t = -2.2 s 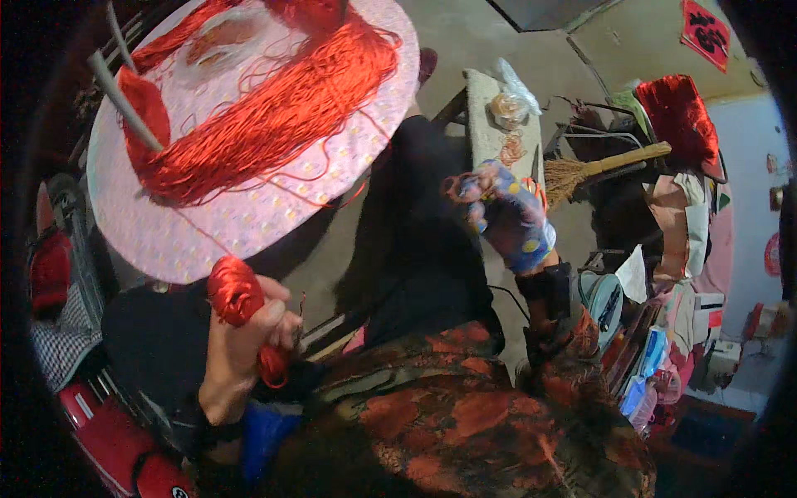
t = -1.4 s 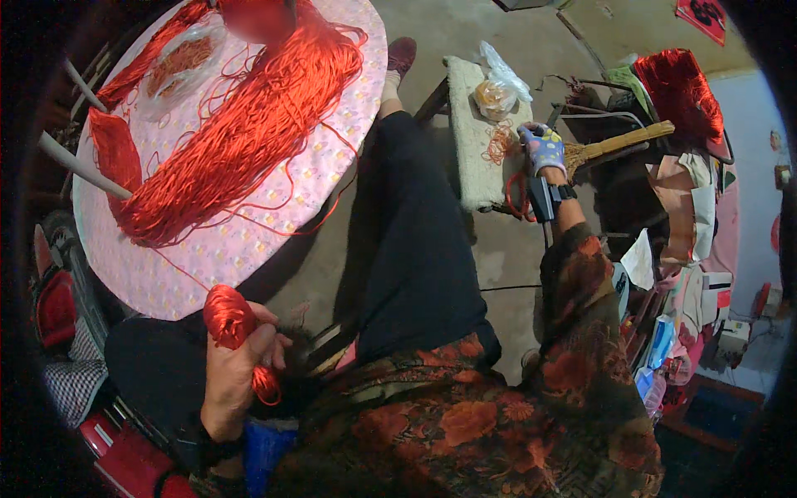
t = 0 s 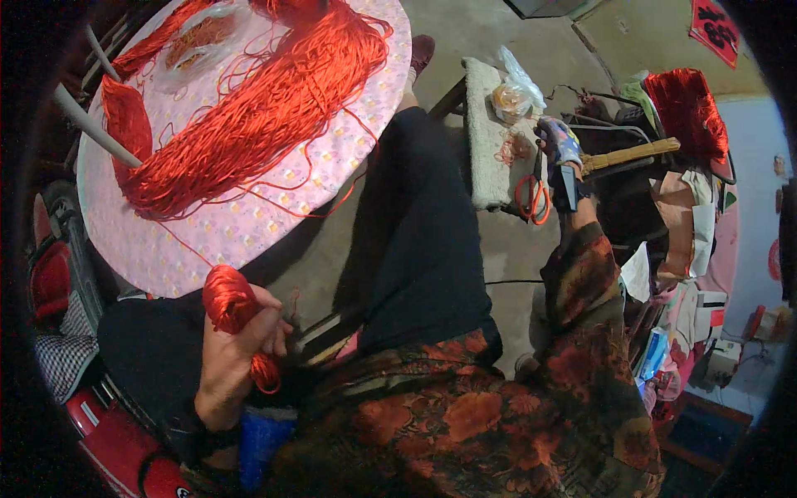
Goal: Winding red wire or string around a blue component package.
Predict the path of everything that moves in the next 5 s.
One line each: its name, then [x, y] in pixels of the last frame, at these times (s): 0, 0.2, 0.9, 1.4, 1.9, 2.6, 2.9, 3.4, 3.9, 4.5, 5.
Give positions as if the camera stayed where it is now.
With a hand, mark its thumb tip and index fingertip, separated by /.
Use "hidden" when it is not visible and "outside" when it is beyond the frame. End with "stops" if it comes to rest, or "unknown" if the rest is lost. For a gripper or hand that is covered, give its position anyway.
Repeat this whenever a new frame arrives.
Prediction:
small red cord bundle: [237, 314] [236, 318] [245, 319] [224, 329] [294, 340] [252, 330] [309, 340] [240, 321] [258, 316] [237, 319] [241, 309]
thin rubber band: hidden hidden [296, 301] [265, 335] [279, 348] [305, 334] [299, 331] [286, 323] [300, 303] [283, 316] [270, 307]
long red string: [187, 245] [182, 250] [178, 281] [165, 274] [194, 288] [181, 295] [202, 283] [173, 298] [178, 289] [171, 296] [177, 286]
left hand: [274, 309]/[271, 304] [273, 314]/[271, 313] [285, 325]/[282, 301] [250, 322]/[253, 318] [320, 353]/[316, 350] [286, 335]/[285, 340] [319, 357]/[301, 339] [259, 314]/[266, 323] [286, 322]/[288, 333] [255, 318]/[262, 316] [255, 305]/[269, 307]
right hand: [543, 120]/[540, 122] [538, 121]/[532, 117] [313, 299]/[309, 287] [292, 346]/[280, 339] [302, 381]/[245, 330] [318, 313]/[317, 311] [292, 330]/[291, 316] [322, 316]/[317, 313] [316, 293]/[314, 281] [314, 325]/[305, 302] [295, 303]/[291, 287]

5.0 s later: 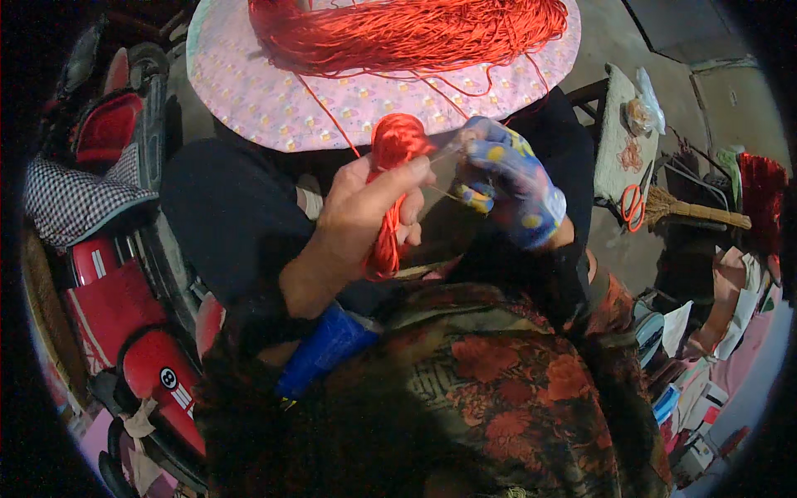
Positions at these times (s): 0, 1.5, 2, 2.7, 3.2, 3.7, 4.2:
small red cord bundle: [395, 168] [414, 204] [425, 196] [430, 168] [384, 179] [385, 170] [395, 183]
thin rubber band: hidden hidden hidden [523, 175] [438, 191] [448, 204] [478, 185]
long red string: [330, 117] [351, 122] [357, 118] [343, 116] [316, 119] [320, 116] [326, 123]
left hand: [420, 166]/[425, 179] [438, 228]/[431, 224] [446, 218]/[437, 219] [477, 196]/[466, 183] [424, 198]/[423, 200] [423, 182]/[421, 190] [430, 200]/[427, 204]
right hand: [482, 175]/[474, 162] [642, 152]/[641, 161] [650, 164]/[649, 157] [537, 171]/[532, 167] [463, 198]/[459, 193] [485, 170]/[460, 169] [465, 226]/[466, 144]

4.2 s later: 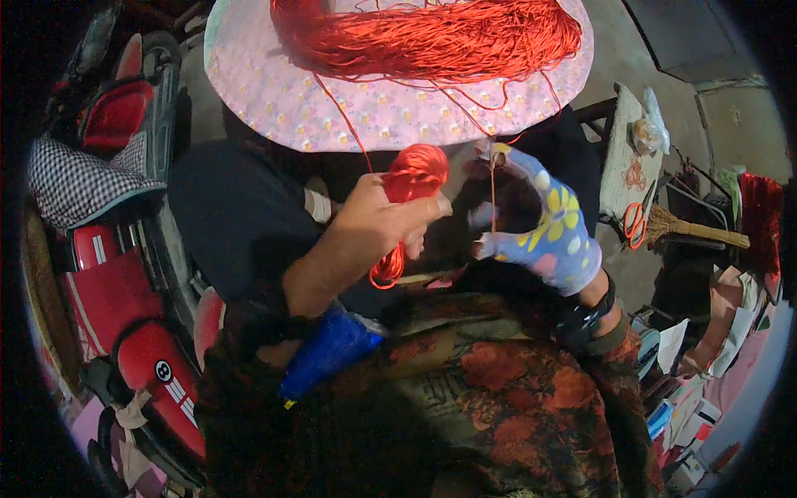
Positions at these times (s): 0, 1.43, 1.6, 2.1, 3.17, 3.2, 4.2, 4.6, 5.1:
small red cord bundle: [411, 187] [416, 224] [420, 192] [416, 222] [412, 192] [411, 191] [436, 222] [443, 223] [415, 210]
thin rubber band: [493, 193] hidden [447, 207] hidden [454, 179] [455, 182] [457, 171] hidden hidden
long red string: [347, 122] [347, 139] [350, 125] [343, 134] [349, 121] [348, 120] [354, 134] [365, 149] [360, 120]
left hand: [445, 205]/[441, 209] [431, 249]/[418, 234] [452, 217]/[445, 209] [412, 242]/[409, 222] [428, 162]/[439, 179] [430, 163]/[441, 180] [450, 242]/[445, 210] [453, 226]/[450, 220] [418, 177]/[428, 204]
right hand: [479, 232]/[484, 153] [447, 221]/[450, 210] [465, 236]/[462, 220] [448, 234]/[450, 225] [505, 175]/[491, 177] [512, 168]/[494, 172] [472, 199]/[477, 148] [630, 200]/[640, 195] [635, 211]/[640, 221]

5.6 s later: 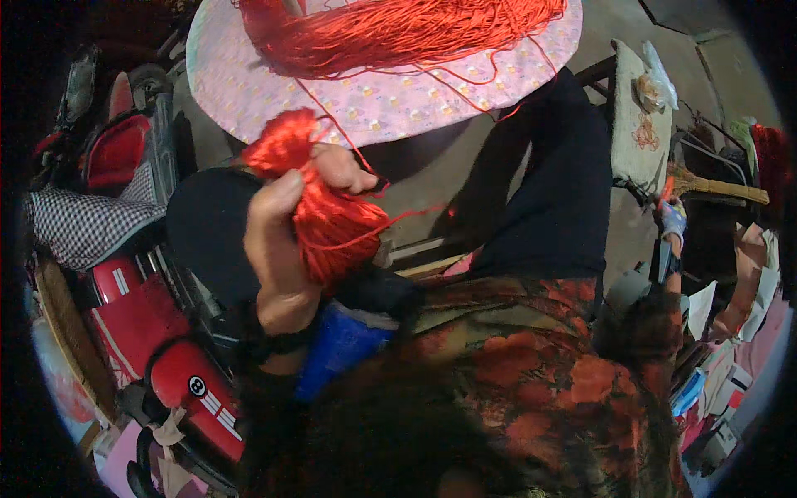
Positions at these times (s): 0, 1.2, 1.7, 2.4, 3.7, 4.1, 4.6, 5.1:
small red cord bundle: [318, 199] [248, 242] [289, 228] [340, 211] [327, 250] [225, 248] [232, 276] [186, 251]
orange-handled scissors: [666, 192] [380, 203] [430, 211] [460, 218] [652, 169] stops
long red string: [339, 127] [298, 119] [337, 100] hidden [327, 150] [282, 170] [273, 187] [357, 160]
left hand: [302, 172]/[345, 168] [249, 231]/[260, 236] [342, 247]/[335, 224] [386, 219]/[370, 217] [372, 277]/[370, 263] [254, 254]/[247, 240] [252, 278]/[260, 268] [165, 234]/[167, 228]
right hand: [658, 193]/[665, 201] [409, 239]/[378, 232] [474, 219]/[424, 262] [515, 208]/[499, 283] [482, 152]/[452, 92] [398, 298]/[370, 288] [356, 283]/[354, 263] [425, 218]/[427, 214]

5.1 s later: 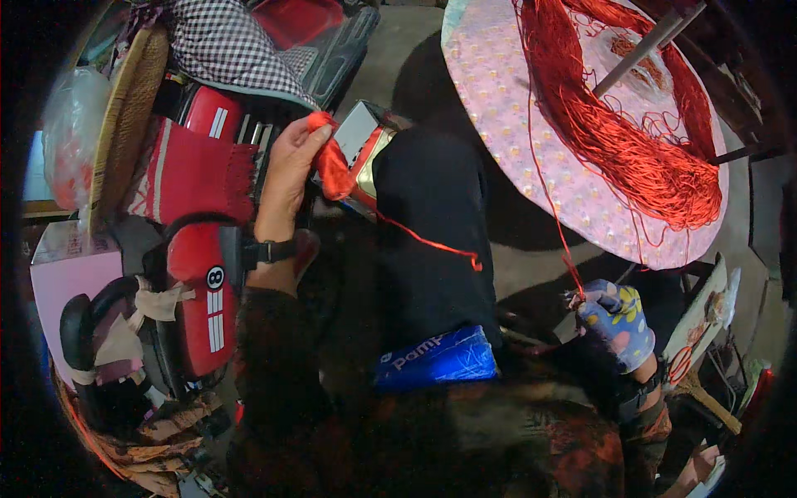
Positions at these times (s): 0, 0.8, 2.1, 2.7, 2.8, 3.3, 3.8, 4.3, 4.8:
blue package: [438, 360] [438, 360] [494, 346] [560, 332] [555, 290] [578, 268] [570, 272] [600, 283] [582, 277]
long red string: [560, 234] [550, 241] [561, 246] [576, 299] [583, 277] [596, 270] [577, 289] [613, 293] [595, 291]
left hand: [325, 129]/[325, 123] [487, 366]/[516, 276] [465, 379]/[452, 315] [539, 356]/[540, 293] [538, 326]/[538, 262] [562, 290]/[562, 244] [554, 304]/[547, 265] [597, 280]/[591, 272] [572, 292]/[558, 259]
right hand: [579, 313]/[578, 309] [508, 355]/[508, 330] [524, 345]/[516, 338] [565, 329]/[565, 305] [548, 327]/[545, 310] [573, 341]/[569, 321] [495, 354]/[473, 318] [510, 351]/[478, 344] [507, 398]/[492, 365]

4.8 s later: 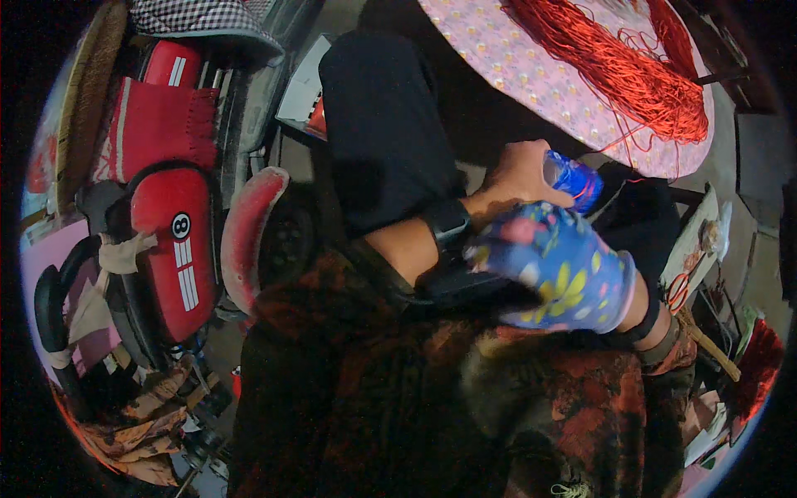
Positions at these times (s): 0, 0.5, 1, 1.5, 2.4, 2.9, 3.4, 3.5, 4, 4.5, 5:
blue package: [573, 182] [575, 180] [577, 178] [579, 177] [587, 277] [537, 161] [527, 140] [504, 157] [531, 174] [530, 148] [535, 168]
long red string: [590, 184] [592, 179] [593, 175] [594, 170] [597, 246] [600, 215] [628, 184] [608, 194] [643, 212] [653, 216] [640, 193]
left hand: [564, 197]/[544, 163] [463, 255]/[459, 247] [492, 252]/[481, 228] [582, 179]/[560, 156] [579, 257]/[585, 244] [521, 165]/[503, 140] [481, 145]/[480, 112] [489, 181]/[465, 127] [511, 199]/[491, 136] [500, 158]/[471, 106] [506, 179]/[487, 137]
right hand: [505, 305]/[483, 259] [470, 218]/[477, 197] [473, 235]/[469, 221] [452, 237]/[450, 218] [646, 179]/[590, 180] [559, 277]/[554, 257] [541, 240]/[530, 237] [549, 269]/[539, 258] [559, 305]/[539, 275] [557, 280]/[548, 268] [546, 253]/[536, 236]

